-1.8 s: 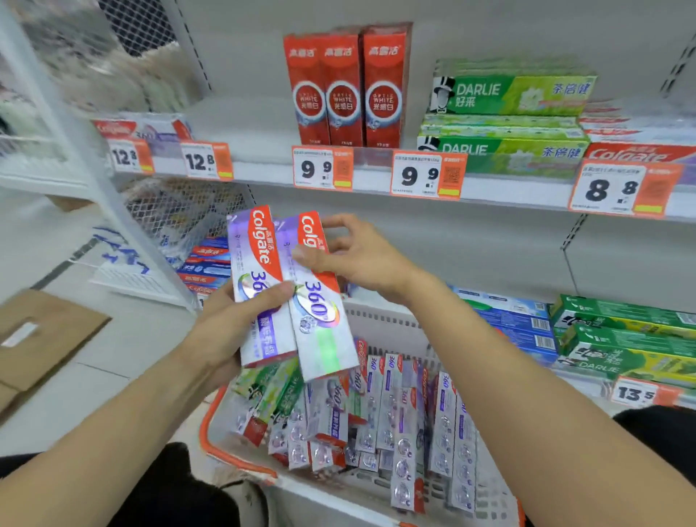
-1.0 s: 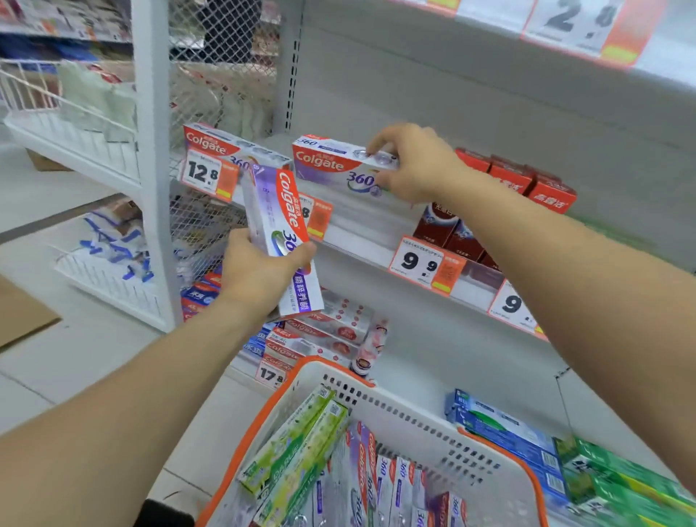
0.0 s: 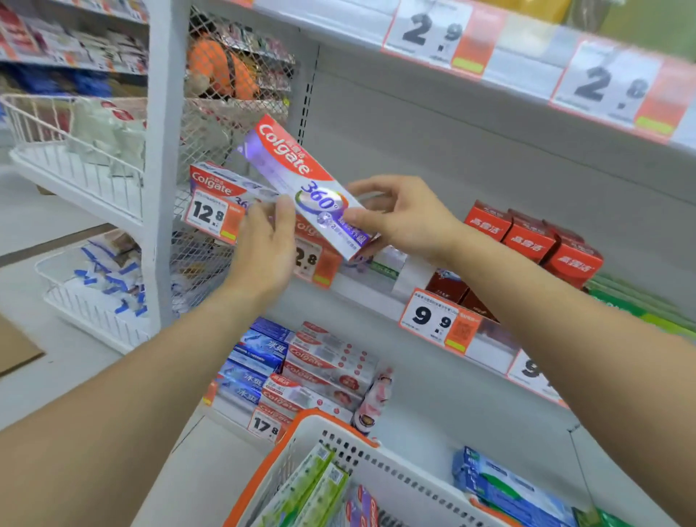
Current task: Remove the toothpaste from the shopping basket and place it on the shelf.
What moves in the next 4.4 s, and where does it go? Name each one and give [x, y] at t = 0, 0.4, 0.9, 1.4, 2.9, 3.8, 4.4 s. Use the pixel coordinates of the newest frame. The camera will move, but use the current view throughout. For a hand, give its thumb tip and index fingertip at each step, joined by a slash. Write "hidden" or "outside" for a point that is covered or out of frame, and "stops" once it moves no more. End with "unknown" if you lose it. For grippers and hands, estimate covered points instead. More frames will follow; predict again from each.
Colgate 360 box with purple label: [310, 187] [290, 160] [262, 180] [268, 185] stops
Colgate 360 box with green label: hidden hidden hidden outside outside [412, 467] [334, 259]
Colgate 360 box with purple label: hidden hidden hidden outside outside [356, 456] [287, 295]
left hand: [289, 199]/[282, 206] [291, 219]/[280, 189] [287, 225]/[282, 193] [367, 395]/[367, 396] [337, 524]/[369, 479] [396, 421]/[401, 402] [320, 270]/[329, 265]
right hand: [347, 218]/[347, 202] [310, 168]/[315, 156] [302, 197]/[294, 190] [390, 402]/[381, 398] outside/[465, 522] [405, 397]/[414, 398] [358, 296]/[375, 273]

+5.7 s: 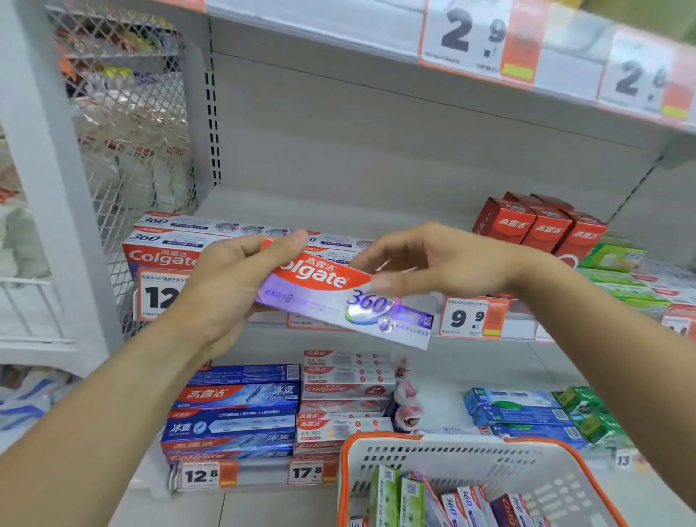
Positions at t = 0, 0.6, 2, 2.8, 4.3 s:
Colgate 360 box with purple label: [348, 299] [284, 178] [229, 215] hidden hidden
green Darlie toothpaste box: [411, 503] [411, 503] [411, 503] [411, 503] outside
green Darlie toothpaste box: [383, 497] [383, 497] [383, 497] outside [463, 518]
left hand: [301, 240]/[310, 254] [249, 243]/[227, 224] [269, 262]/[240, 219] outside/[415, 482] [490, 521]/[470, 511]
right hand: [376, 286]/[356, 272] [310, 189]/[305, 162] [269, 225]/[257, 211] outside outside

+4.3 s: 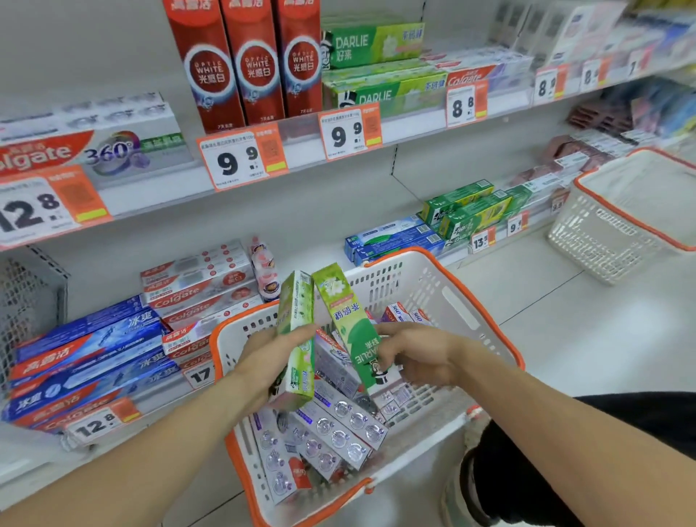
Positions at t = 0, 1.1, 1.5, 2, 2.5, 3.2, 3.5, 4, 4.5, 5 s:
green Darlie toothpaste box: [355, 326] [394, 209] [380, 230] [414, 247] [434, 219] [408, 29] [382, 55] [381, 41] stops
green Darlie toothpaste box: [295, 339] [331, 206] [320, 188] [351, 225] [340, 232] [377, 237] [383, 232] [401, 194] [413, 192] [423, 151]
left hand: [319, 331]/[314, 331] [361, 195]/[352, 193] [355, 184]/[340, 181] [386, 236]/[372, 219] [377, 256]/[362, 235] [413, 223]/[393, 219] [403, 211]/[390, 209] [411, 174]/[408, 182] [414, 166]/[392, 189] [411, 152]/[386, 142]
right hand: [379, 371]/[355, 352] [397, 244]/[394, 201] [386, 238]/[387, 208] [413, 203]/[402, 172] [471, 194]/[468, 177] [442, 33]/[447, 1] [410, 55]/[410, 29] [414, 234]/[399, 186] [440, 240]/[436, 199] [458, 178]/[438, 207]

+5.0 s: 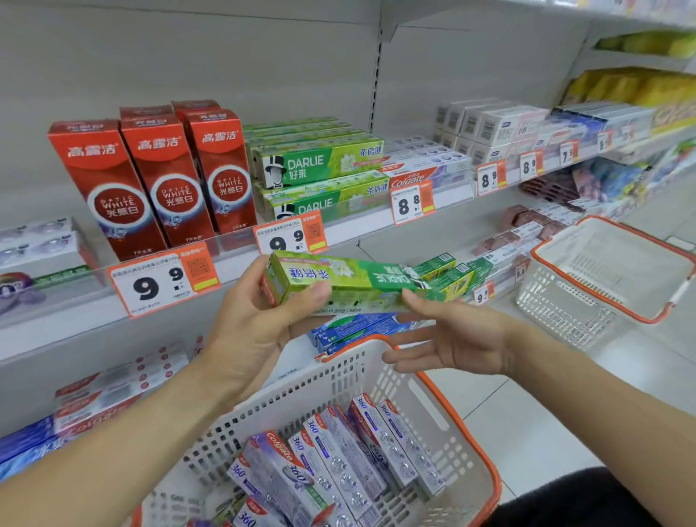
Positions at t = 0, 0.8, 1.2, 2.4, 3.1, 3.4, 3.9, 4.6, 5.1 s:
green Darlie toothpaste box: [350, 285] [370, 350] [363, 260] [333, 169] stops
left hand: [333, 295]/[315, 268] [369, 332]/[357, 308] [336, 264]/[314, 245] [323, 204]/[270, 168] [298, 198]/[258, 156] [300, 197]/[258, 157] [303, 196]/[268, 140] [302, 197]/[267, 144] [299, 197]/[271, 145]
right hand: [397, 301]/[385, 317] [378, 335]/[372, 297] [399, 290]/[392, 257] [364, 184]/[352, 137] [363, 186]/[349, 134] [373, 187]/[361, 108] [365, 191]/[341, 126] [366, 194]/[347, 127] [364, 190]/[350, 122]

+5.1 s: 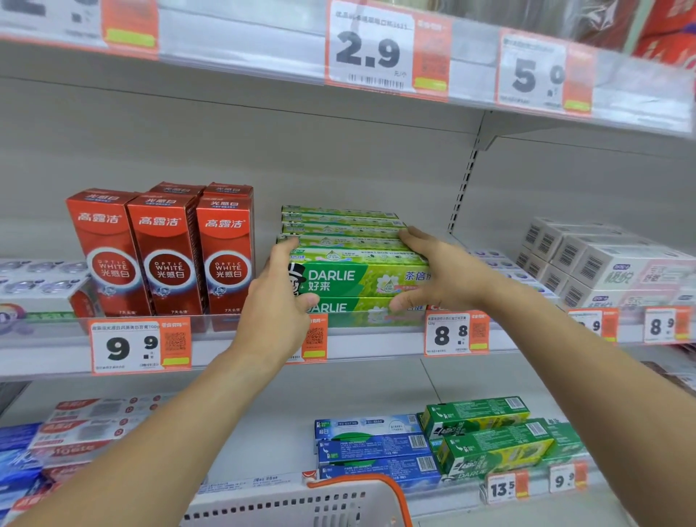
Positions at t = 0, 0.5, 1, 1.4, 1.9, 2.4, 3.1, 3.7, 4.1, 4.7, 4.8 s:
left hand: [310, 294]/[295, 236] [307, 377]/[299, 353] outside outside outside outside outside outside outside outside outside
right hand: [389, 306]/[400, 226] [378, 397]/[374, 386] outside outside outside outside outside outside outside outside outside

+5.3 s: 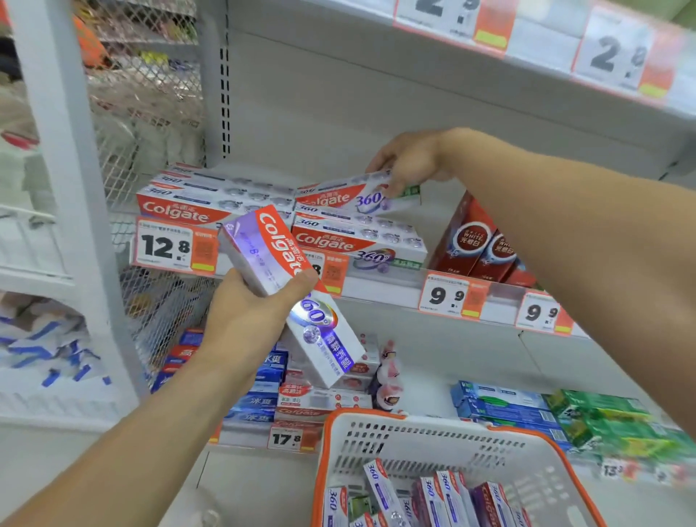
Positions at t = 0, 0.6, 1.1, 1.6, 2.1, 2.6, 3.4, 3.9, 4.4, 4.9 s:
Colgate 360 box with purple label: [294, 296] [314, 250] [269, 121] [223, 164] [228, 164] [203, 157] hidden hidden hidden hidden
Colgate 360 box with green label: [357, 196] [337, 202] stops
Colgate 360 box with purple label: hidden hidden hidden hidden hidden hidden outside outside [387, 501] [407, 491]
Colgate 360 box with green label: hidden hidden hidden hidden hidden hidden outside outside outside [480, 497]
left hand: [312, 274]/[294, 265] [327, 236]/[312, 229] [266, 191]/[239, 176] [268, 194]/[251, 176] [268, 193]/[255, 175] [290, 178]/[278, 185] outside outside/[383, 518] [384, 482]/[350, 472] [403, 472]/[368, 461]
right hand: [389, 198]/[369, 182] [344, 268]/[327, 245] [306, 146]/[302, 113] [264, 179]/[255, 170] [276, 180]/[265, 173] [289, 160]/[288, 157] outside outside outside [509, 481]/[517, 498]

